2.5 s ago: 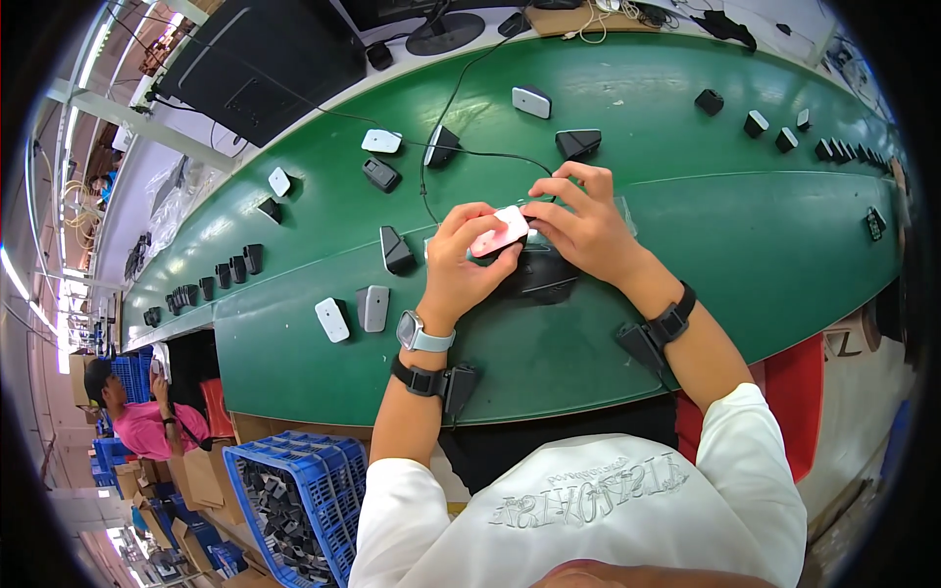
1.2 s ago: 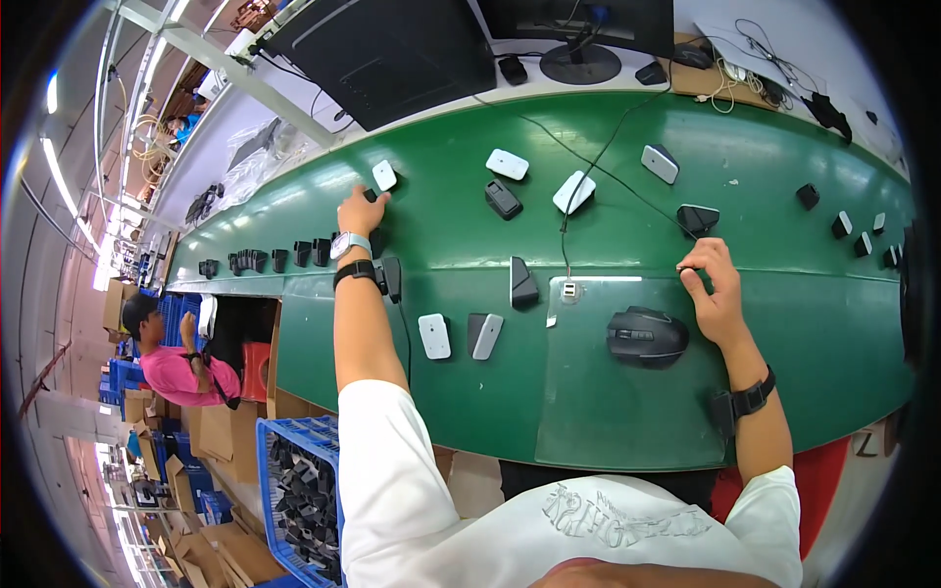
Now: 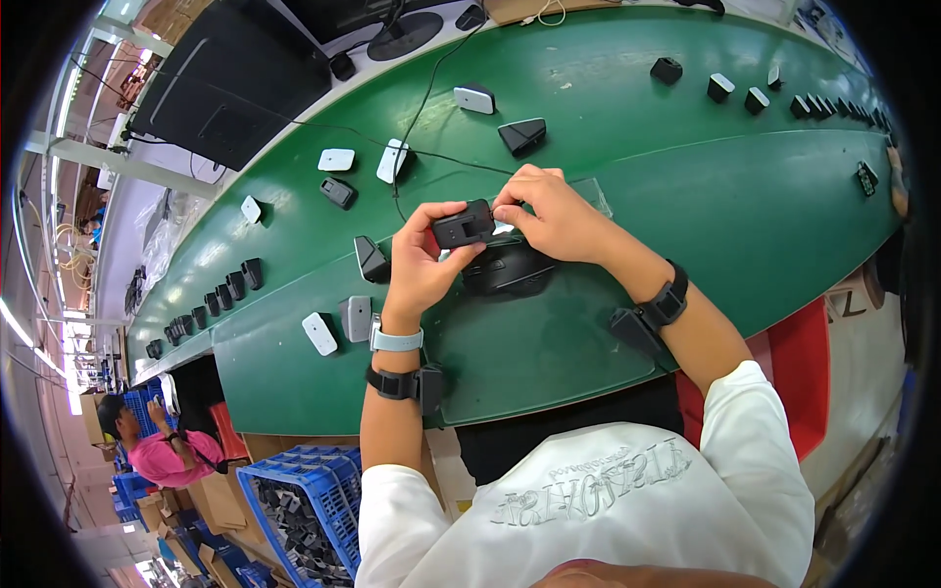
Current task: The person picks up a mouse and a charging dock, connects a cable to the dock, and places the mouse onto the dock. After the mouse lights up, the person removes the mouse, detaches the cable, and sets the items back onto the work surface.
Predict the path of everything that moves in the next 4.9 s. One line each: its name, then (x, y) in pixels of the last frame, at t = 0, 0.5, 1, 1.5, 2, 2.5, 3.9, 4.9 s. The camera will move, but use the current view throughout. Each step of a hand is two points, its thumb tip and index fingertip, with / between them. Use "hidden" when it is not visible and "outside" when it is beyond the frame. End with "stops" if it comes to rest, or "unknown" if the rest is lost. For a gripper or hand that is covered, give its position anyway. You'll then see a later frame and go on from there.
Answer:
black wireless mouse: (509, 270) (501, 257) (506, 199) (486, 225) (486, 221) (501, 230) (527, 268) (527, 268)
thin black charging cable: (459, 162) (420, 131) (410, 178) (374, 227) (365, 214) (366, 203) (463, 145) (453, 152)
black and white charging dock: (463, 225) (400, 223) (460, 223) (451, 247) (460, 247) (449, 216) (306, 225) (265, 260)
black and white charging dock: (253, 210) (253, 210) (253, 210) (253, 210) (253, 210) (253, 210) (253, 210) (396, 208)
left hand: (478, 248)/(463, 205) (409, 221)/(416, 192) (471, 244)/(445, 229) (480, 255)/(461, 217) (491, 260)/(477, 227) (457, 226)/(445, 196) (332, 228)/(308, 216) (369, 199)/(390, 200)
right hand: (497, 218)/(502, 217) (525, 276)/(488, 228) (504, 232)/(502, 154) (500, 257)/(493, 186) (491, 267)/(497, 187) (510, 264)/(504, 196) (556, 158)/(560, 159) (517, 212)/(523, 206)

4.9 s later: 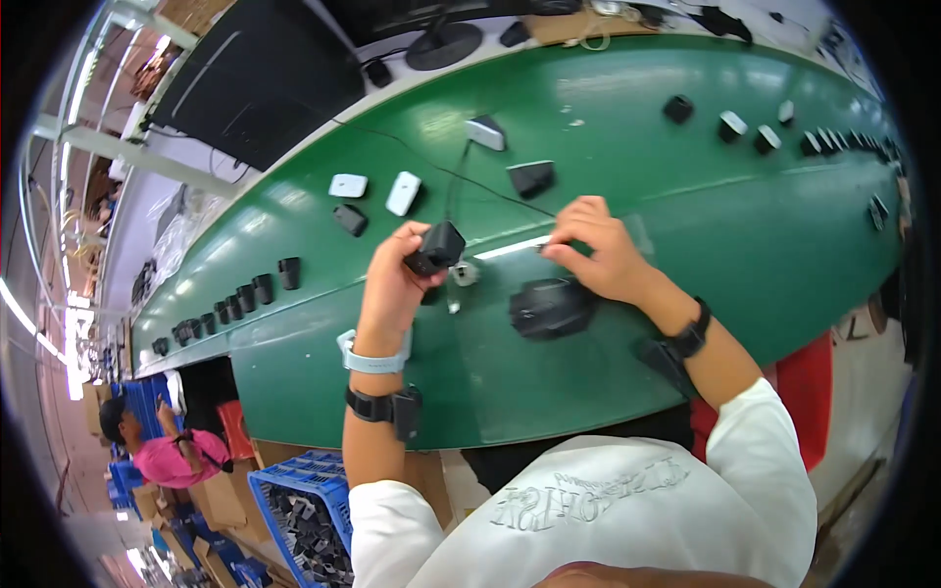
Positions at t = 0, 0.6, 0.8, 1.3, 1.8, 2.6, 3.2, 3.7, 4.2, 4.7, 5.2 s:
black wireless mouse: (551, 307) (551, 307) (551, 307) (563, 236) (560, 245) (560, 308) (578, 303) stops
thin black charging cable: (493, 191) (509, 198) (472, 176) (441, 205) (452, 218) (464, 172) (531, 182) (536, 186) (539, 199) (533, 182) (559, 185)
black and white charging dock: (437, 248) (522, 272) (502, 251) (509, 255) (537, 264) (513, 255) (539, 277) (546, 278) (537, 289) (303, 263) (317, 271)
black and white charging dock: (429, 294) (429, 294) (429, 294) (429, 294) (429, 294) (429, 294) (429, 294) (429, 294) (429, 294) (429, 294) (465, 250)
left hand: (406, 232)/(427, 233) (494, 257)/(508, 251) (479, 249)/(491, 233) (513, 274)/(482, 238) (548, 292)/(520, 237) (517, 265)/(492, 223) (539, 287)/(533, 258) (544, 287)/(538, 259) (509, 284)/(523, 237) (317, 249)/(286, 261) (445, 249)/(426, 213)
right hand: (552, 255)/(557, 250) (547, 266)/(547, 255) (559, 255)/(573, 195) (572, 264)/(562, 194) (565, 281)/(570, 209) (579, 325)/(551, 289) (571, 257)/(567, 245) (576, 258)/(574, 246) (593, 235)/(598, 230) (592, 225)/(596, 223) (585, 245)/(587, 237)

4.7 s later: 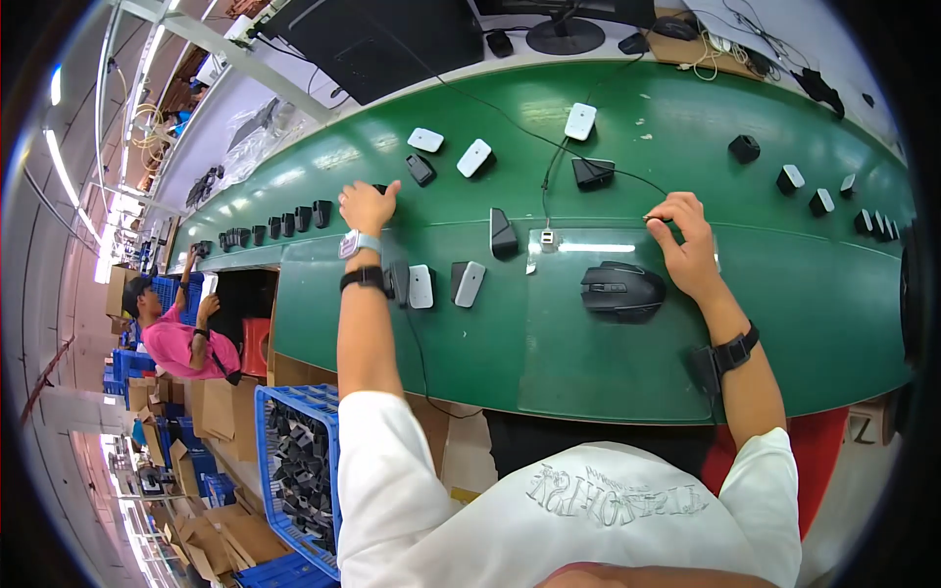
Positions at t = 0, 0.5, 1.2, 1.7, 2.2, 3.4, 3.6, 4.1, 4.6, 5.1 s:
black wireless mouse: (622, 291) (622, 291) (622, 291) (622, 291) (647, 214) (618, 281) (624, 294) (640, 294) stops
thin black charging cable: (610, 171) (632, 178) (634, 181) (590, 152) (557, 168) (585, 162) (632, 165) (629, 171) (629, 181) (623, 155)
black and white charging dock: (503, 234) (538, 208) (626, 228) (606, 215) (619, 220) (612, 210) (617, 226) (621, 240) (641, 234) (400, 182)
left hand: (394, 185)/(360, 188) (519, 207)/(509, 173) (608, 251)/(617, 214) (601, 238)/(592, 176) (602, 223)/(595, 182) (596, 216)/(587, 184) (610, 236)/(601, 210) (624, 254)/(616, 231) (636, 253)/(636, 205) (424, 183)/(394, 181)
right hand: (652, 222)/(656, 223) (642, 237)/(645, 230) (642, 237)/(647, 236) (641, 271)/(661, 203) (658, 232)/(659, 180) (642, 300)/(627, 252) (637, 308)/(628, 263) (647, 244)/(647, 227) (652, 235)/(656, 227) (679, 213)/(679, 213)

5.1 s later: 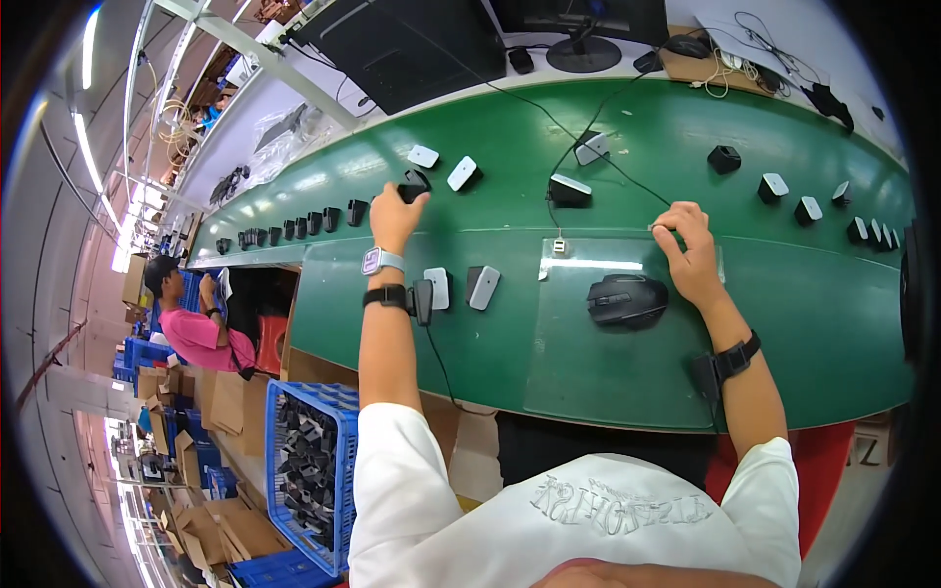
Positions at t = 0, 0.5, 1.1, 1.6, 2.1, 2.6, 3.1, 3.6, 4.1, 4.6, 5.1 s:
black wireless mouse: (626, 301) (626, 301) (626, 301) (626, 301) (626, 301) (637, 305) (675, 223) (658, 250) (647, 300) (663, 298) (663, 298)
thin black charging cable: (617, 169) (631, 175) (644, 186) (641, 185) (636, 188) (623, 160) (607, 170) (590, 191) (641, 164) (658, 188) (648, 193)
black and white charging dock: (482, 287) (496, 281) (623, 227) (641, 251) (643, 258) (610, 210) (661, 231) (645, 247) (645, 214) (657, 238) (673, 235)
left hand: (433, 193)/(405, 189) (493, 262)/(464, 250) (604, 223)/(614, 210) (626, 247)/(636, 250) (637, 259)/(627, 246) (575, 194)/(608, 179) (647, 254)/(637, 210) (641, 273)/(637, 233) (626, 229)/(613, 198) (647, 258)/(640, 233) (663, 264)/(664, 221)
right hand: (670, 225)/(672, 226) (666, 235)/(668, 234) (653, 241)/(658, 232) (650, 254)/(652, 245) (649, 264)/(651, 254) (658, 321)/(639, 271) (672, 248)/(682, 193) (659, 279)/(685, 220) (665, 318)/(649, 270) (674, 255)/(678, 234) (677, 248)/(681, 241)

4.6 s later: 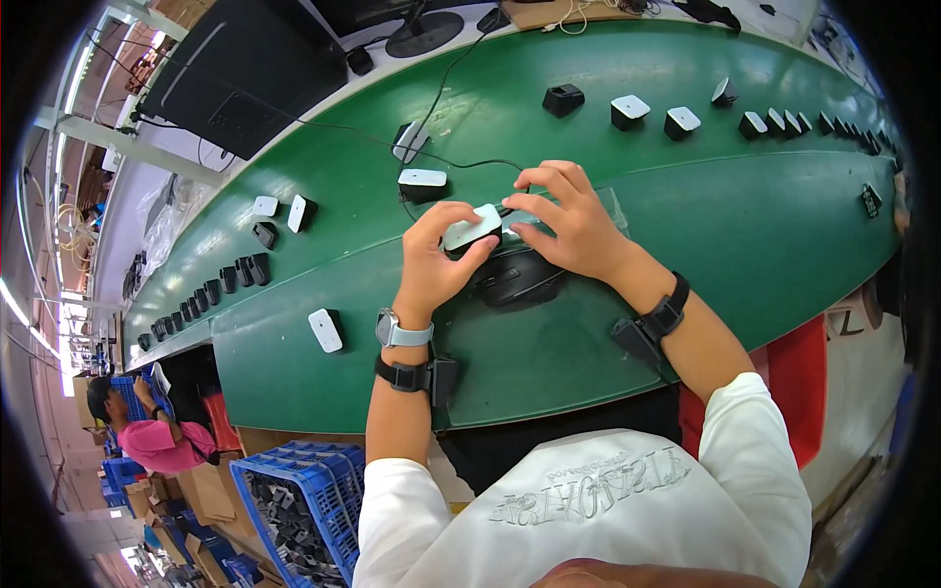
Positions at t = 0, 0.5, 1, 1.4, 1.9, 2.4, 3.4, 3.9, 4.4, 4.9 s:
black wireless mouse: (519, 278) (519, 278) (519, 278) (519, 278) (519, 278) (519, 278) (519, 278) (557, 211) (557, 178) (546, 210)
thin black charging cable: (478, 163) (473, 171) (472, 154) (485, 151) (500, 148) (505, 151) (499, 161) (472, 129) (462, 156) (464, 148)
black and white charging dock: (472, 229) (485, 223) (282, 252) (282, 260) stops
black and white charging dock: (326, 329) (326, 329) (326, 329) (326, 329) (447, 213) (505, 231) (512, 234) (478, 185) (531, 204) (497, 234)
left hand: (493, 240)/(475, 218) (510, 243)/(492, 198) (307, 244)/(280, 245) (335, 277)/(301, 289) (440, 199)/(448, 179) (504, 214)/(483, 216) (495, 212)/(491, 222) (447, 187)/(468, 164) (530, 230)/(507, 182) (521, 244)/(508, 204)
right hand: (522, 228)/(515, 205) (525, 217)/(526, 209) (542, 188)/(544, 184) (548, 191)/(550, 188) (530, 208)/(535, 197) (529, 223)/(535, 211) (529, 228)/(533, 207) (570, 243)/(541, 188) (554, 211)/(558, 148) (543, 248)/(557, 172)

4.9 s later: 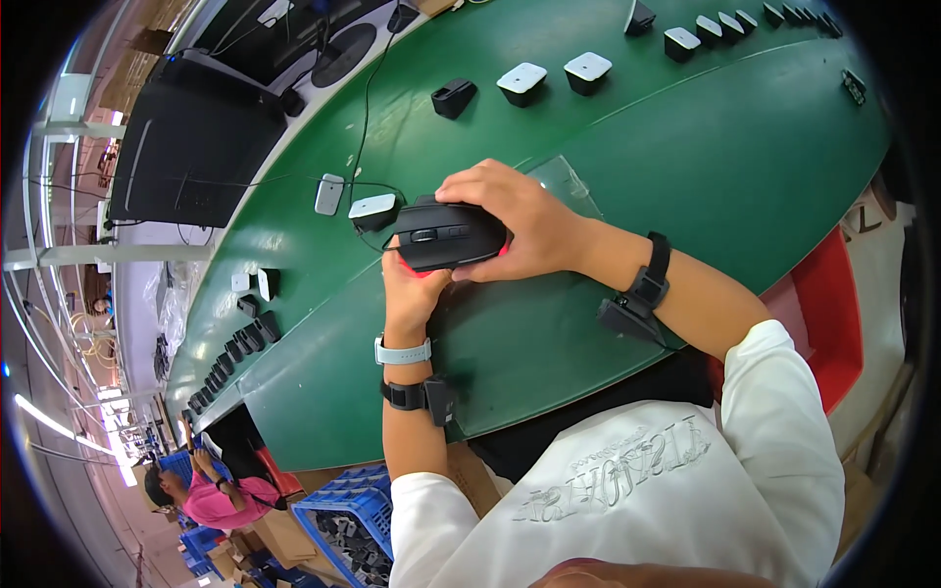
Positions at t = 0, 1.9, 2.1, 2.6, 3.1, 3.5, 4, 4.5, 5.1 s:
black wireless mouse: (448, 235) (508, 265) stops
thin black charging cable: (370, 187) (416, 162) (417, 163) (414, 173) (419, 168) (418, 142) (432, 148) (403, 156) (387, 126)
black and white charging dock: (419, 266) (441, 233) (441, 235) (442, 237) (456, 220) (305, 279) (284, 302) stops
black and white charging dock: (249, 306) (249, 306) (249, 306) (249, 306) (249, 306) (249, 306) (251, 298) (461, 178) (516, 113)
left hand: (455, 261)/(433, 225) (461, 239)/(439, 221) (464, 241)/(442, 225) (466, 234)/(445, 218) (487, 226)/(451, 186) (327, 269)/(305, 265) (254, 297)/(238, 311) (375, 255)/(365, 231) (519, 126)/(513, 97)
right hand: (464, 268)/(442, 195) (480, 210)/(468, 192) (483, 210)/(471, 197) (487, 208)/(475, 196) (493, 195)/(489, 185) (508, 156)/(511, 151) (519, 175)/(518, 170) (491, 204)/(487, 194) (533, 132)/(529, 136)

